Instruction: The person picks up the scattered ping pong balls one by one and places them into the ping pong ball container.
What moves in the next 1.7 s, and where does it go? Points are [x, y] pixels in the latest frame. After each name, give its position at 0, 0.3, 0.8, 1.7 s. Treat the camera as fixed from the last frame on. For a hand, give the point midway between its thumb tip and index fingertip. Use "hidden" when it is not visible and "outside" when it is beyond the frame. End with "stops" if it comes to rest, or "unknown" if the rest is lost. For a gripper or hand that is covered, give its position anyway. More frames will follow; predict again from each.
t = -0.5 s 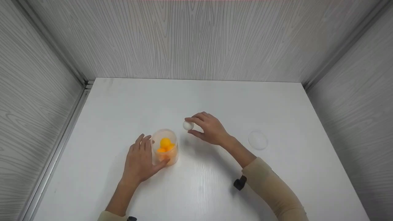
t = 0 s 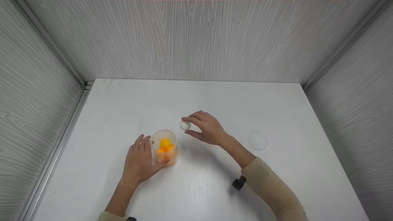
white ping pong ball: [185, 125] [183, 125] [177, 130] [169, 136]
right hand: [181, 123] [179, 123] [173, 128] [164, 135]

